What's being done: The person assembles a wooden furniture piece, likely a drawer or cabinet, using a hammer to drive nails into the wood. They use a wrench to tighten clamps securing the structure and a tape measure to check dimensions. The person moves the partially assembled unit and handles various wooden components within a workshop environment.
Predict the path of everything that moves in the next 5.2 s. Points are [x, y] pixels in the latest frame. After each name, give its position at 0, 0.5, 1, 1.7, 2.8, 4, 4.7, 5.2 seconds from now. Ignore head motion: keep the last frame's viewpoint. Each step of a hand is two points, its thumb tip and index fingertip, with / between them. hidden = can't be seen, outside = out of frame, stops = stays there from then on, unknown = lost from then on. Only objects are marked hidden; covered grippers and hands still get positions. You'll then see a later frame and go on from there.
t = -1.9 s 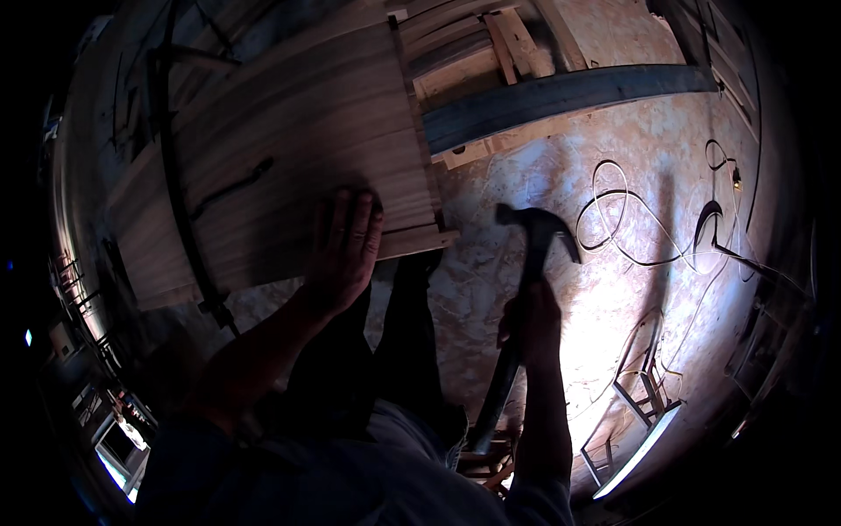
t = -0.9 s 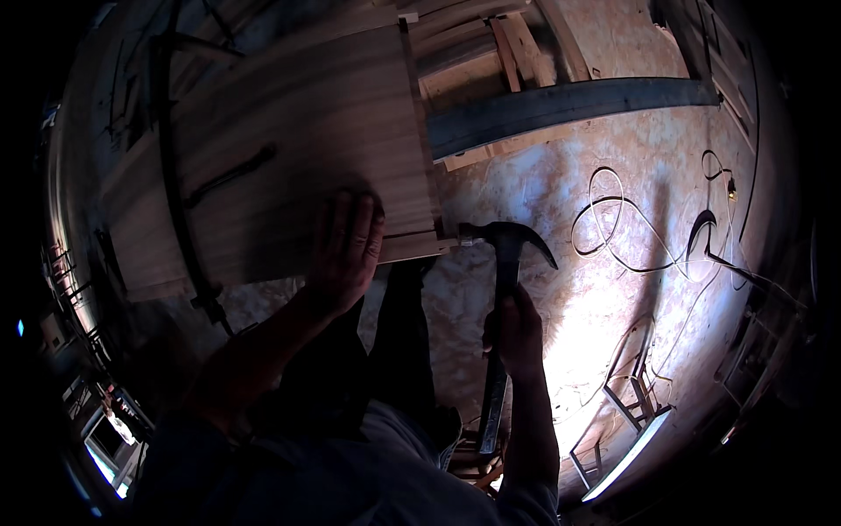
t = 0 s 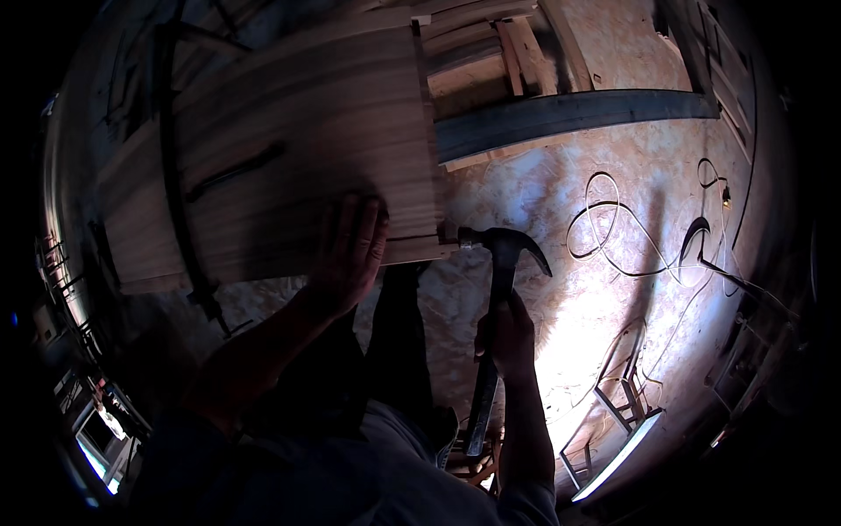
claw hammer with black handle: [497, 323] [505, 322] [555, 242] [503, 132] [509, 127] [359, 143] [381, 180] [381, 180]
long steel bar clamp: [170, 166] [170, 166] [170, 166] [170, 166] [170, 166] [158, 193] [186, 154] [184, 153]
left hand: [375, 246]/[386, 217] [376, 248]/[384, 218] [369, 253]/[379, 212] [352, 261]/[350, 216] [346, 259]/[354, 215] [186, 227]/[168, 202] [212, 208]/[197, 179] [211, 209]/[200, 180]
right hand: [505, 298]/[495, 291] [512, 299]/[499, 293] [559, 230]/[548, 224] [511, 77]/[494, 98] [512, 68]/[497, 90] [362, 216]/[369, 171] [259, 329]/[268, 322] [268, 326]/[260, 334]

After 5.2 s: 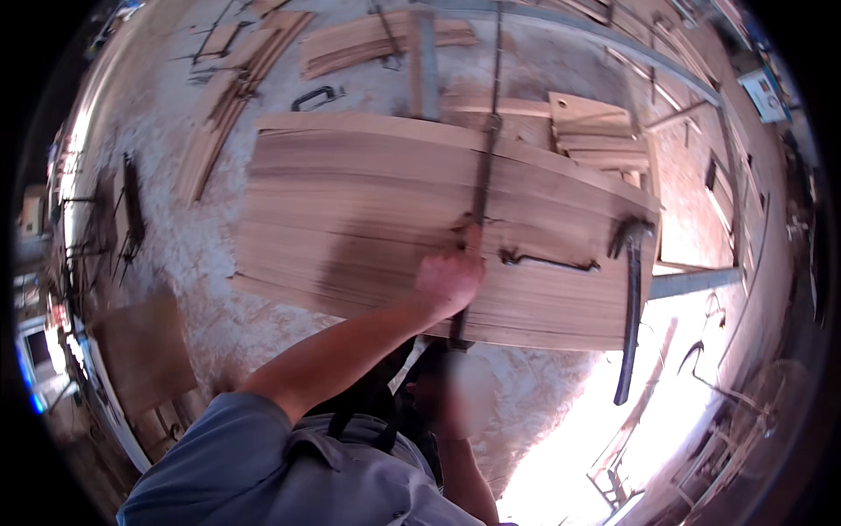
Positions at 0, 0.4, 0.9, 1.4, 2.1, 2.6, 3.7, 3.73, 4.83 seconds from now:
claw hammer with black handle: [633, 302] [633, 302] [633, 302] [622, 313] [625, 397] [626, 395] [660, 294] [658, 293] [619, 296]
long steel bar clamp: [481, 195] [477, 205] [482, 191] [517, 215] [517, 215] [517, 215] [517, 215] [517, 215] [478, 213]
left hand: [476, 261]/[467, 226] [467, 263]/[460, 223] [450, 253]/[447, 215] [545, 345]/[574, 312] [547, 326]/[577, 307] [552, 325]/[572, 306] [561, 334]/[577, 312] [561, 335]/[577, 312] [470, 253]/[457, 220]
right hand: [448, 382]/[427, 387] [445, 378]/[417, 386] [590, 357]/[615, 348] [608, 376]/[611, 365] [625, 393]/[618, 383] [626, 392]/[618, 385] [667, 261]/[659, 262] [666, 261]/[659, 262] [534, 372]/[552, 345]

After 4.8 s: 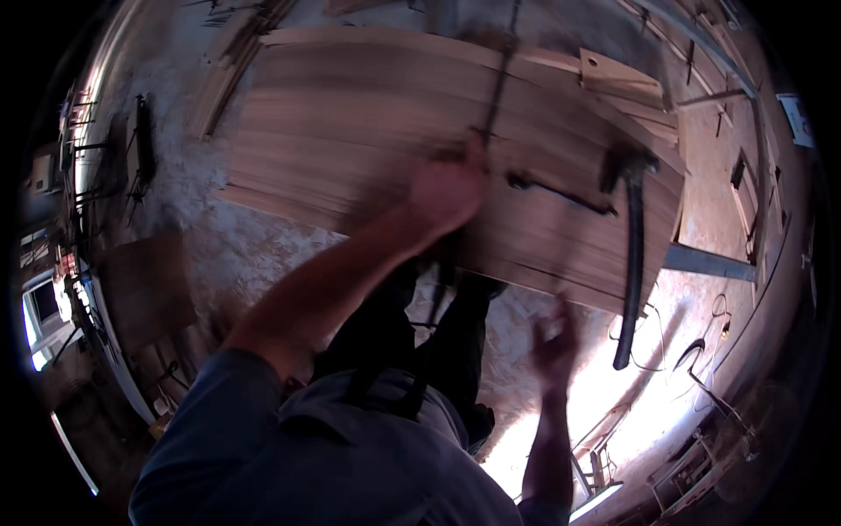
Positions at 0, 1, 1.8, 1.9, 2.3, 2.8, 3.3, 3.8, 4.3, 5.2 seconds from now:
claw hammer with black handle: [635, 250] [635, 250] [635, 250] [635, 250] [635, 250] [635, 250] [618, 291] [628, 379] [627, 377] [678, 264]
long steel bar clamp: [488, 129] [501, 114] [491, 120] [486, 116] [489, 116] [463, 103] [480, 130] stops
left hand: [477, 176]/[465, 141] [484, 193]/[485, 146] [476, 171]/[472, 134] [470, 164]/[465, 126] [459, 159]/[460, 124] [444, 157]/[442, 127] [534, 278]/[567, 241] [555, 276]/[600, 262] [565, 281]/[585, 261] [571, 292]/[588, 269]
right hand: [534, 323]/[557, 295] [455, 326]/[433, 331] [393, 320]/[404, 325] [390, 314]/[402, 322] [397, 328]/[407, 333] [576, 326]/[617, 321] [585, 367]/[591, 355] [629, 373]/[619, 368] [630, 366]/[616, 369] [696, 234]/[684, 239]

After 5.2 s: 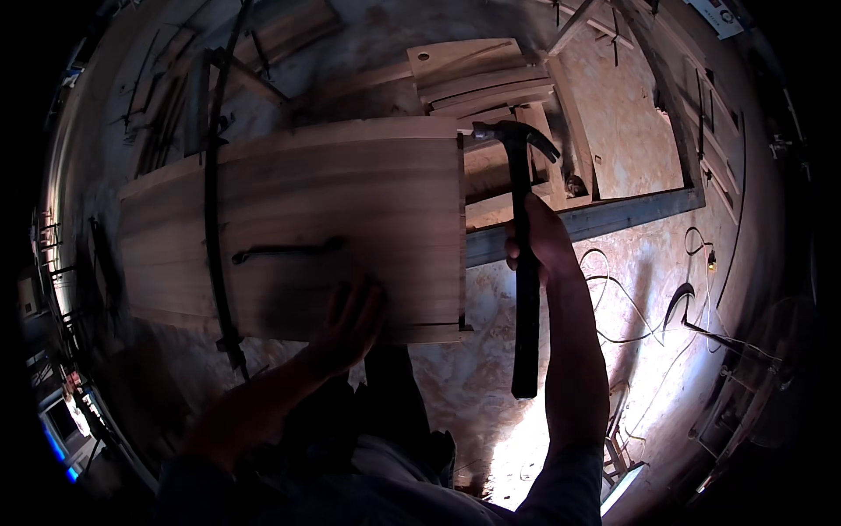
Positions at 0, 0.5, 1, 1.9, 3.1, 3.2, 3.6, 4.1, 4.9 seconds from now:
claw hammer with black handle: [526, 243] [516, 397] [509, 399] [410, 297] [350, 319] stops
metal ring wrench: [288, 249] [288, 249] [288, 249] [231, 310] [184, 252] [186, 249] [176, 271] stops
left hand: [373, 327]/[380, 299] [368, 322]/[376, 297] [381, 328]/[385, 300] [241, 325]/[242, 320] [193, 262]/[188, 246] [195, 259]/[189, 241] [175, 280]/[179, 272] [207, 331]/[217, 343] [276, 378]/[277, 374]
right hand: [531, 194]/[518, 209] [527, 378]/[511, 382] [516, 389]/[507, 389] [407, 296]/[427, 280] [382, 459]/[401, 457] [385, 481]/[397, 481] [340, 491]/[339, 487] [338, 514]/[335, 509] [289, 512]/[285, 507]

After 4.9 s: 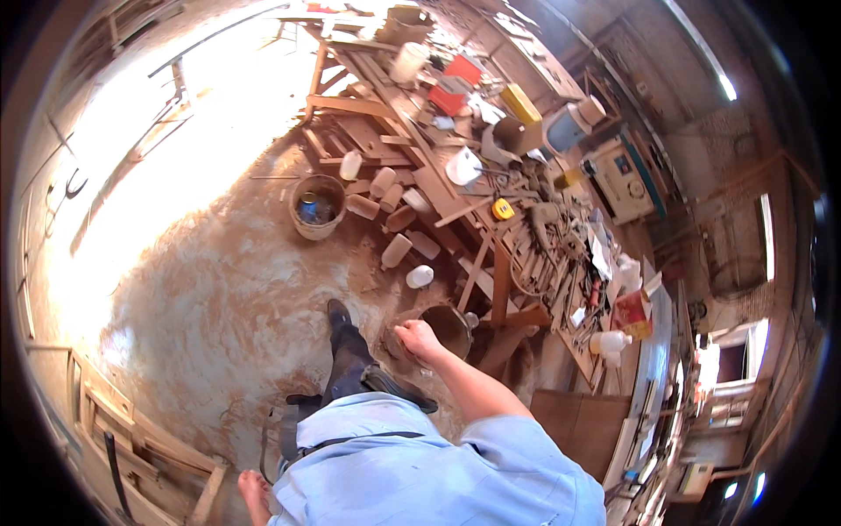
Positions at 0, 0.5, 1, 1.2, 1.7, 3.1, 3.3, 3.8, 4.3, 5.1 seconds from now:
short steel ruler: [484, 170] [484, 170] [464, 177] [475, 175] hidden outside outside outside stops
left hand: [250, 468]/[249, 469] [227, 396]/[225, 393] [236, 353]/[224, 350] [263, 389]/[249, 393] [289, 351]/[275, 351] outside outside outside stops
right hand: [397, 329]/[400, 338] [457, 234]/[455, 239] [456, 195]/[454, 198] [464, 185]/[467, 193] [481, 226]/[475, 234] [244, 325]/[249, 320] [208, 366]/[208, 356] [251, 445]/[258, 438] [241, 463]/[246, 453] [244, 458]/[251, 448]

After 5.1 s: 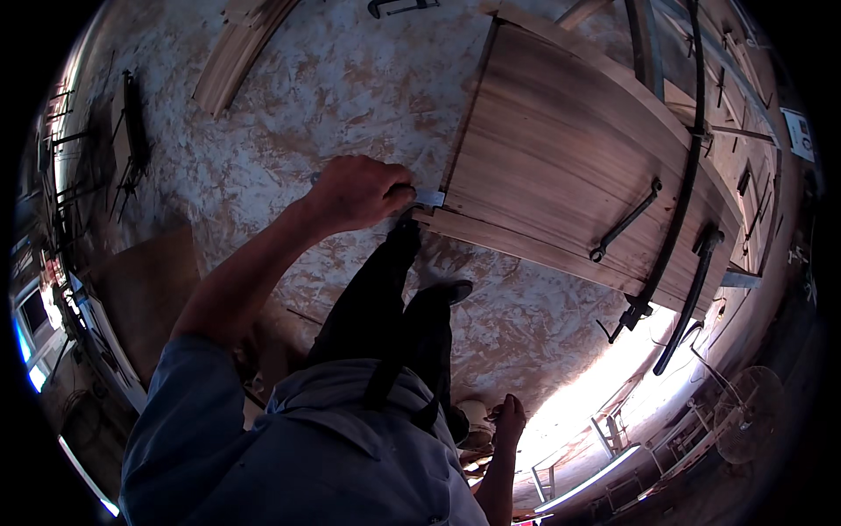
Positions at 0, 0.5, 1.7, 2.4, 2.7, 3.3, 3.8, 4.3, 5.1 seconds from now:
short steel ruler: [414, 196] [415, 197] [416, 197] [433, 89] [463, 27] [468, 28] [469, 27] [470, 28] [316, 113]
left hand: [406, 195]/[396, 191] [406, 195]/[396, 191] [409, 198]/[397, 194] [427, 89]/[417, 88] [458, 24]/[447, 27] [462, 25]/[453, 24] [462, 23]/[452, 23] [463, 23]/[455, 23] [315, 117]/[323, 109]
right hand: [511, 398]/[503, 397] [509, 397]/[502, 396] [510, 390]/[504, 388] [504, 393]/[498, 391] [502, 393]/[495, 392] [510, 386]/[504, 384] [510, 383]/[505, 380] [508, 383]/[504, 381] [559, 322]/[568, 315]

